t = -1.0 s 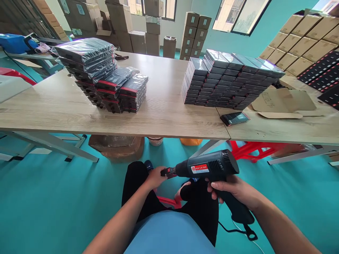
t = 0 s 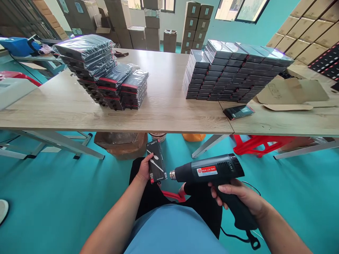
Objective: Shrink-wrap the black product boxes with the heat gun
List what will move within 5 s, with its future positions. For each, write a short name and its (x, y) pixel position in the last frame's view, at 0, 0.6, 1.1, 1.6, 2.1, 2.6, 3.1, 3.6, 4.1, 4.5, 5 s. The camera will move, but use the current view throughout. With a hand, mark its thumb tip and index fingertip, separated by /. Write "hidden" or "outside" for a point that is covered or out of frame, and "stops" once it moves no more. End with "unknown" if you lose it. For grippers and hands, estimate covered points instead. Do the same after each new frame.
black heat gun: (218, 171) (217, 171) (201, 174) (192, 151) (200, 163) (202, 169) (202, 163) (210, 158) (192, 170) (201, 157) (197, 152)
black product box in plastic film: (156, 161) (159, 159) (156, 162) (160, 169) (158, 167) (154, 164) (157, 164) (160, 166) (160, 167) stops
left hand: (153, 154)/(156, 156) (156, 150)/(162, 152) (160, 152)/(158, 153) (158, 153)/(163, 158) unknown
right hand: (217, 187)/(209, 185) (214, 186)/(206, 185) (199, 192)/(196, 194) (187, 165)/(188, 163) (194, 175)/(193, 177) (199, 182)/(194, 182) (196, 178)/(193, 180) (204, 168)/(200, 167) (189, 182)/(188, 186) (196, 169)/(191, 168) (190, 168)/(188, 168)

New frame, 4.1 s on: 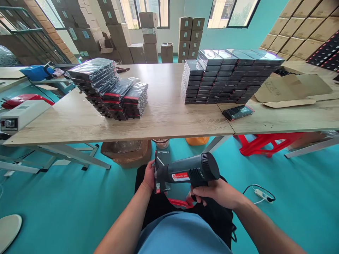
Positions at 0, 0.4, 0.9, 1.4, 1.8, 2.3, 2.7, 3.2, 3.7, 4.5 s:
black heat gun: (195, 173) (203, 160) (198, 155) (200, 154) (199, 176) (202, 163) (195, 181) (199, 166) (194, 164) (214, 167)
black product box in plastic film: (164, 173) (164, 173) (164, 175) (163, 172) (162, 170) (160, 168) (154, 163) (154, 162) (151, 160) hidden
right hand: (192, 185)/(192, 189) (199, 172)/(194, 171) (193, 171)/(191, 171) (196, 168)/(193, 167) (199, 190)/(199, 192) (197, 183)/(199, 188) (195, 194)/(193, 197) (192, 184)/(191, 189) (192, 181)/(190, 183) (209, 181)/(202, 180)

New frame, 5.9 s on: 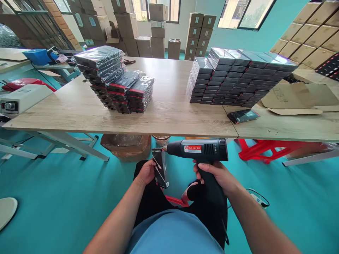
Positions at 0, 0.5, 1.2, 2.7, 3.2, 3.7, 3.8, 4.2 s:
black heat gun: (203, 151) (195, 160) (226, 187) (197, 187) (205, 164) (206, 178) (205, 189) (216, 190)
black product box in plastic film: (160, 168) (157, 167) (168, 166) (156, 180) (154, 181) (159, 171) (159, 170) (154, 164)
left hand: (157, 165)/(158, 161) (153, 163)/(155, 161) (166, 154)/(177, 157) (152, 165)/(160, 167) (149, 168)/(160, 169) (152, 160)/(162, 159) (152, 159)/(163, 158) (143, 156)/(154, 154)
right hand: (198, 164)/(193, 163) (194, 178)/(195, 180) (222, 196)/(215, 194) (194, 220)/(199, 224) (195, 182)/(195, 179) (202, 202)/(204, 204) (204, 212)/(206, 212) (217, 210)/(211, 210)

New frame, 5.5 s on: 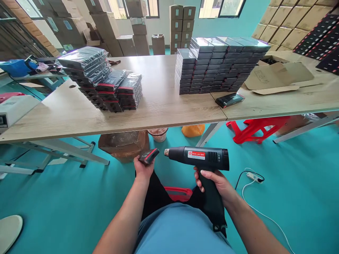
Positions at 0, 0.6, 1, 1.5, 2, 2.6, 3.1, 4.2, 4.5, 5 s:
black heat gun: (206, 159) (214, 160) (210, 166) (203, 166) (208, 160) (211, 150) (205, 155) (215, 151) (211, 153) (194, 150)
black product box in plastic film: (149, 156) (147, 157) (147, 156) (147, 156) (153, 162) (157, 168) (156, 155) (159, 154) (160, 154) (156, 154)
left hand: (140, 155)/(145, 149) (142, 155)/(145, 150) (142, 154)/(145, 150) (141, 155)/(143, 150) (150, 157)/(155, 155) (155, 161)/(158, 158) (157, 159)/(157, 153) (155, 157)/(157, 153) (155, 157)/(157, 153) (152, 158)/(156, 152)
right hand: (202, 171)/(196, 170) (211, 174)/(204, 173) (207, 183)/(202, 183) (197, 184)/(196, 188) (205, 174)/(198, 173) (207, 163)/(201, 161) (203, 170)/(199, 169) (212, 163)/(207, 162) (206, 167)/(201, 166) (189, 169)/(190, 171)

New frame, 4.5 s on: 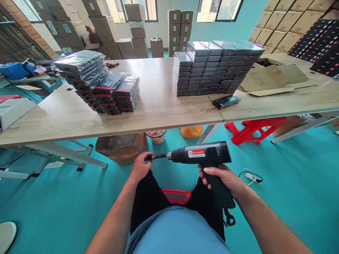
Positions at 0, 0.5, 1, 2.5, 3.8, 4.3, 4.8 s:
black heat gun: (207, 155) (190, 152) (196, 157) (204, 155) (182, 170) (201, 159) (192, 163)
black product box in plastic film: (156, 157) (153, 157) (152, 157) (159, 155) (152, 167) (156, 171) (154, 170)
left hand: (151, 160)/(154, 156) (149, 160)/(153, 155) (149, 161)/(151, 155) (153, 160)/(155, 154) (151, 153)/(157, 158) (151, 156)/(163, 156) (148, 157)/(158, 158)
right hand: (202, 169)/(197, 168) (185, 171)/(186, 174) (194, 170)/(191, 169) (194, 167)/(193, 166) (184, 187)/(185, 188) (195, 165)/(193, 167) (186, 180)/(188, 182)

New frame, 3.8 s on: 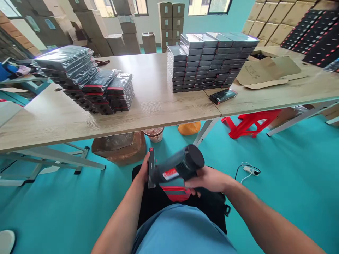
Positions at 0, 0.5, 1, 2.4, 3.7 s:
black heat gun: (181, 168) (200, 155) (191, 160) (184, 158) (194, 161)
black product box in plastic film: (151, 167) (155, 170) (153, 169) (145, 162) (144, 165)
left hand: (149, 152)/(156, 157) (150, 155)/(161, 155) (147, 157)/(156, 156) (136, 159)/(143, 155) (140, 161)/(146, 158)
right hand: (184, 184)/(186, 185) (195, 162)/(193, 164) (186, 177)/(187, 179) (180, 176)/(180, 177) (194, 177)/(193, 179)

